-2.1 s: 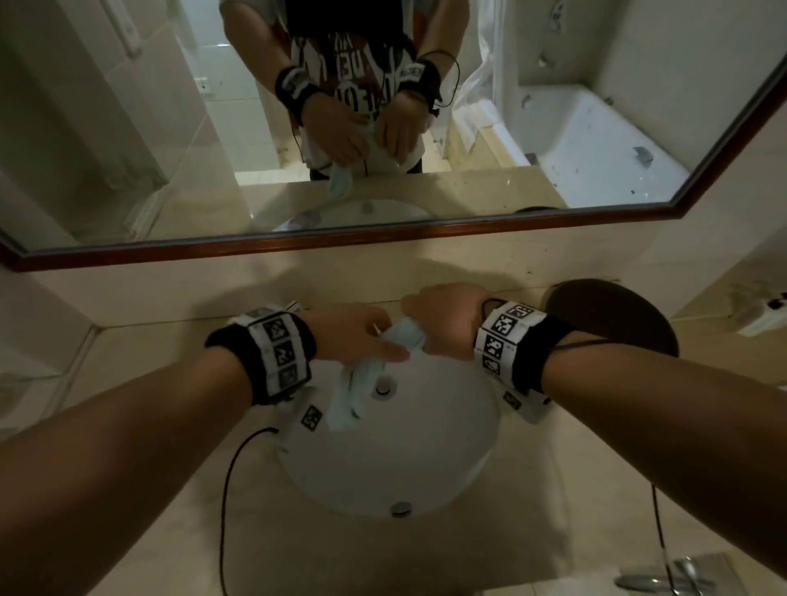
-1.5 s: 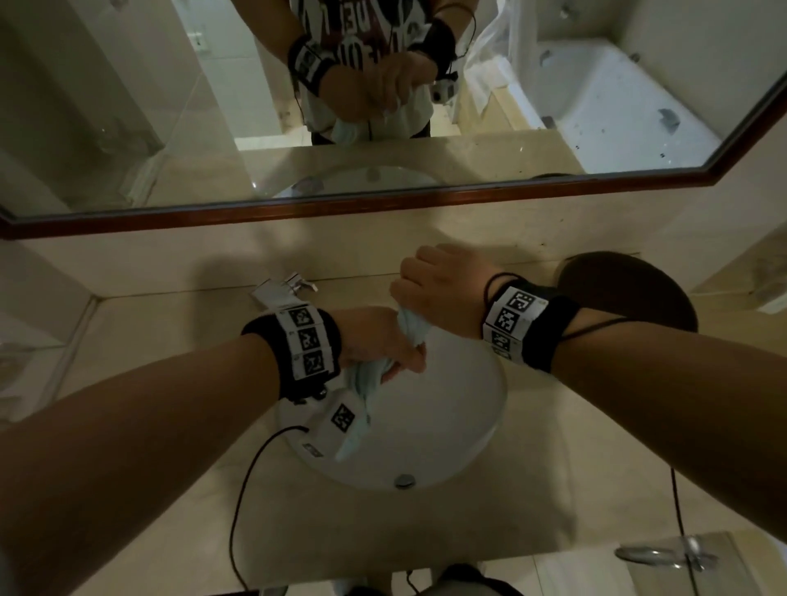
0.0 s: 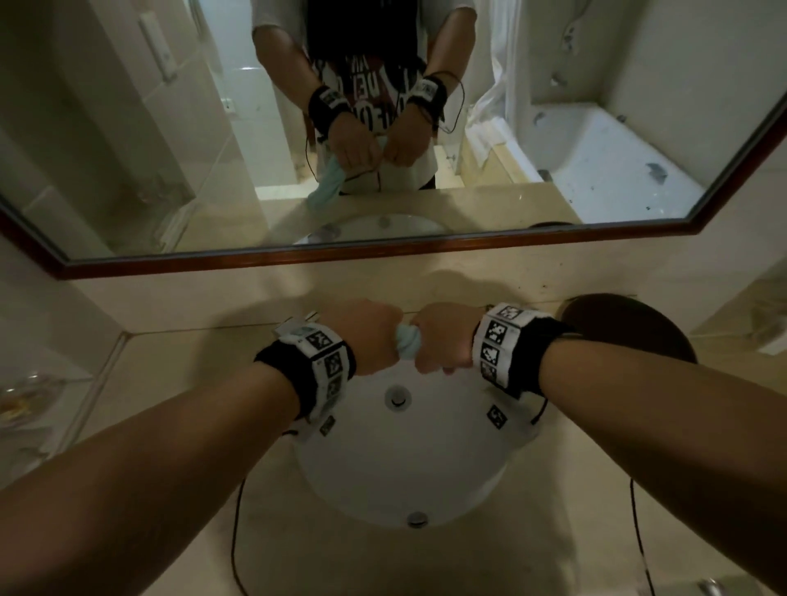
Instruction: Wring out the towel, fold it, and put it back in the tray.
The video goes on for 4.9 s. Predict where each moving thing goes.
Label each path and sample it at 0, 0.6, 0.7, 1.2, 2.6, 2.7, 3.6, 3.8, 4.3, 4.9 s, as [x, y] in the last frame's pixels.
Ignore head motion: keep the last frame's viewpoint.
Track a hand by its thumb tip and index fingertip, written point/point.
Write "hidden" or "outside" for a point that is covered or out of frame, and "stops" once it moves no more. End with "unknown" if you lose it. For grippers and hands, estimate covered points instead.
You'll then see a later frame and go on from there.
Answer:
light blue towel: [407, 340] [397, 356] [401, 368] [392, 369] [334, 302] [333, 305] [413, 360] [424, 376] [427, 323] [325, 308]
left hand: [403, 348]/[388, 336] [440, 327]/[449, 334] [443, 332]/[458, 339] [455, 341]/[431, 339] [410, 342]/[402, 328] [411, 344]/[403, 329] [449, 311]/[456, 337] [468, 350]/[483, 351] [438, 350]/[423, 352] [411, 327]/[400, 333]
right hand: [420, 361]/[431, 362] [428, 290]/[429, 297] [426, 294]/[428, 301] [442, 293]/[438, 291] [397, 377]/[409, 372] [403, 382]/[410, 380] [443, 306]/[433, 303] [441, 295]/[435, 299] [437, 310]/[430, 297] [420, 351]/[429, 347]

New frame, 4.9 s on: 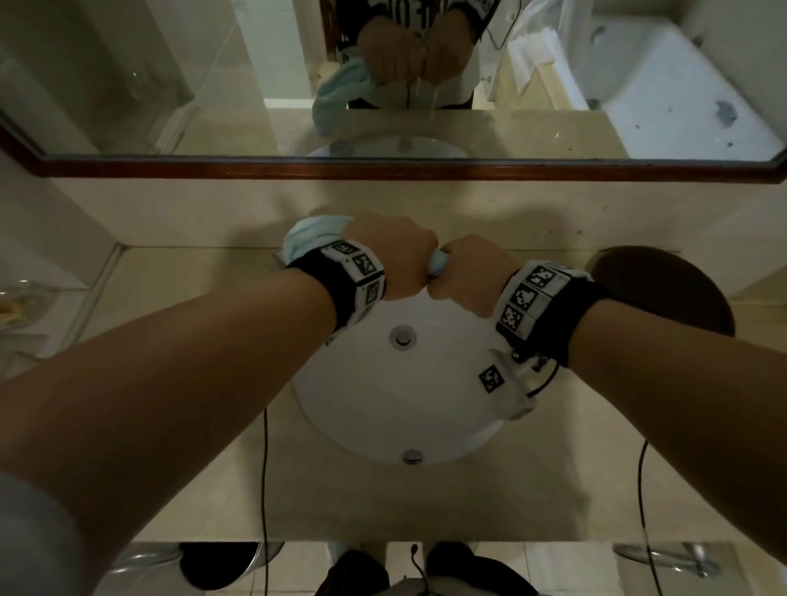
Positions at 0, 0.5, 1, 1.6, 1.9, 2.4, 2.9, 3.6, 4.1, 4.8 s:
light blue towel: [330, 232] [327, 232] [405, 231] [410, 236] [406, 232] [401, 233] [415, 266] [387, 267] [318, 297] [464, 201]
left hand: [426, 263]/[414, 269] [430, 263]/[415, 259] [401, 292]/[381, 265] [412, 293]/[402, 285] [409, 276]/[398, 277] [408, 276]/[396, 272] [417, 300]/[410, 295] [354, 264]/[345, 237] [356, 206]/[352, 232] [481, 11]/[466, 20]
right hand: [434, 291]/[445, 287] [429, 292]/[438, 289] [459, 245]/[463, 243] [428, 273]/[446, 266] [428, 275]/[441, 271] [422, 286]/[435, 284] [444, 269]/[427, 230] [425, 262]/[443, 254] [370, 216]/[380, 274] [525, 65]/[489, 87]

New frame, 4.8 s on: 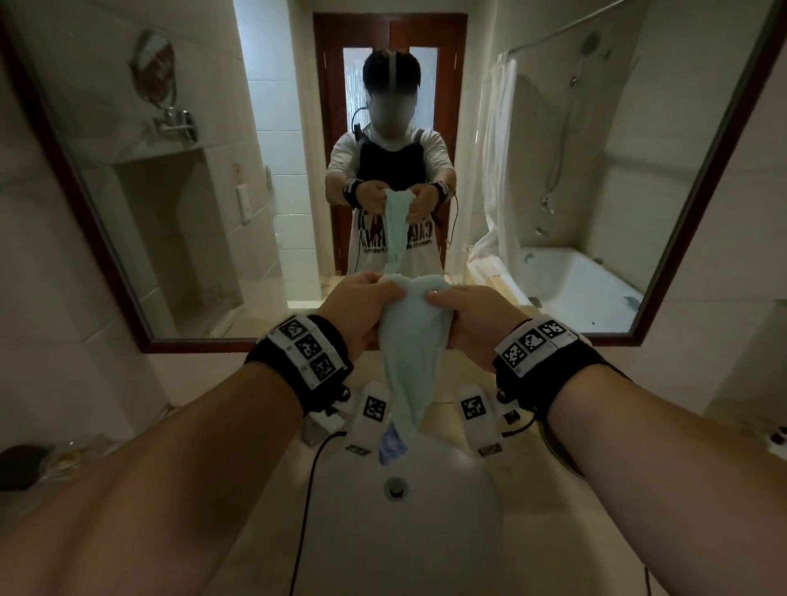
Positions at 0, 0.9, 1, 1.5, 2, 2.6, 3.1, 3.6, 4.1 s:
light blue towel: [412, 344] [445, 329] [443, 330] [425, 346] [421, 366] [464, 366] [461, 362] [457, 337] [452, 333]
left hand: [407, 286]/[405, 285] [405, 266]/[397, 268] [406, 266]/[397, 268] [424, 281]/[420, 283] [421, 288]/[427, 289] [454, 323]/[451, 325] [417, 336]/[417, 335] [428, 337]/[431, 344] [420, 296]/[447, 303]
right hand: [426, 298]/[419, 303] [455, 275]/[470, 274] [452, 279]/[468, 278] [430, 289]/[435, 313] [432, 288]/[437, 294] [475, 284]/[461, 293] [526, 292]/[512, 288] [519, 305]/[491, 293] [510, 306]/[501, 293]

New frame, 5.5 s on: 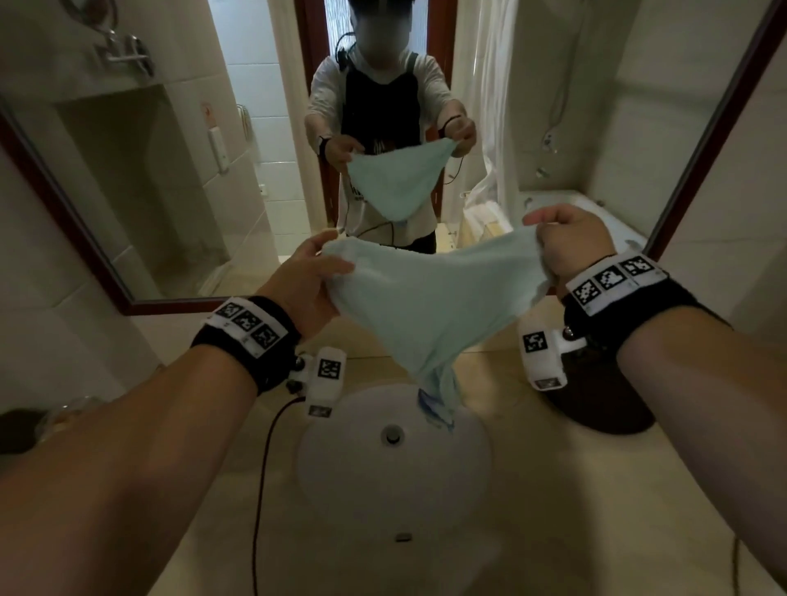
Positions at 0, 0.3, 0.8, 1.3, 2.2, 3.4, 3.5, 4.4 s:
light blue towel: [433, 301] [434, 313] [430, 308] [422, 302] [407, 317] [371, 314] [372, 299] [461, 276]
left hand: [357, 269]/[347, 236] [361, 336]/[367, 258] [358, 275]/[372, 285] [371, 314]/[357, 234] [318, 168]/[345, 188] [241, 175]/[285, 201] [252, 175]/[269, 194] [353, 211]/[344, 173]
right hand: [545, 238]/[521, 223] [559, 240]/[538, 222] [522, 238]/[525, 208] [523, 265]/[538, 219] [466, 317]/[477, 332] [488, 251]/[485, 253] [500, 236]/[496, 238] [598, 192]/[594, 151]

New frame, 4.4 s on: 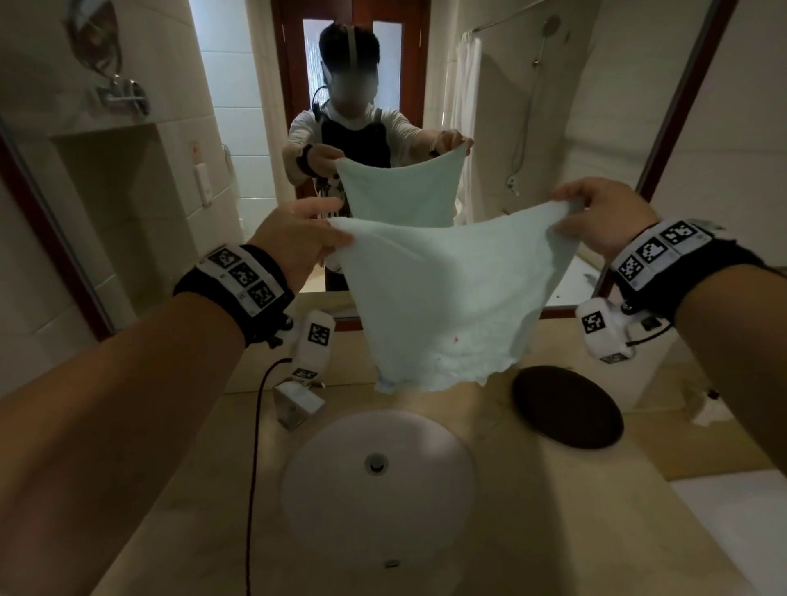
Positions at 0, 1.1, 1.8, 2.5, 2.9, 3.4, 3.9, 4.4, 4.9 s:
light blue towel: [449, 295] [546, 354] [677, 543] [560, 492] [563, 493] [571, 498] stops
left hand: [355, 238]/[345, 207] [424, 268]/[431, 237] [487, 421]/[490, 402] [490, 444]/[480, 450] [524, 526]/[498, 523] [491, 520]/[487, 523] [510, 547]/[493, 550] [525, 541]/[516, 536] [482, 527]/[472, 526]
right hand: [558, 226]/[553, 194] [759, 287]/[748, 280] outside [645, 485]/[658, 497] [646, 558]/[651, 564] [671, 569]/[665, 567] outside [642, 593]/[645, 595] [681, 592]/[686, 588]

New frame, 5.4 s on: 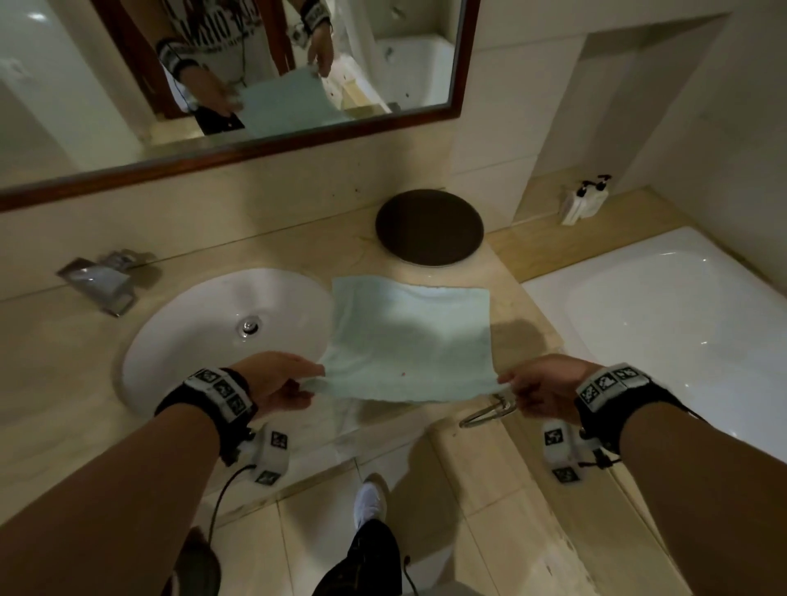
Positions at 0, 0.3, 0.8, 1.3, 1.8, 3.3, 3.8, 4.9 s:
light blue towel: [411, 342] [410, 322] [412, 305] [410, 313] [410, 320] [409, 307] [366, 320] [405, 248]
left hand: [322, 379]/[322, 377] [336, 326]/[329, 331] [344, 248]/[339, 283] [353, 312]/[345, 316] [346, 332]/[340, 334] [377, 271]/[398, 289] [339, 312]/[336, 331] [392, 242]/[387, 226]
right hand: [515, 391]/[504, 386] [495, 331]/[497, 335] [484, 273]/[496, 279] [472, 312]/[488, 320] [475, 325]/[485, 333] [419, 292]/[416, 273] [396, 303]/[407, 308] [429, 243]/[429, 229]

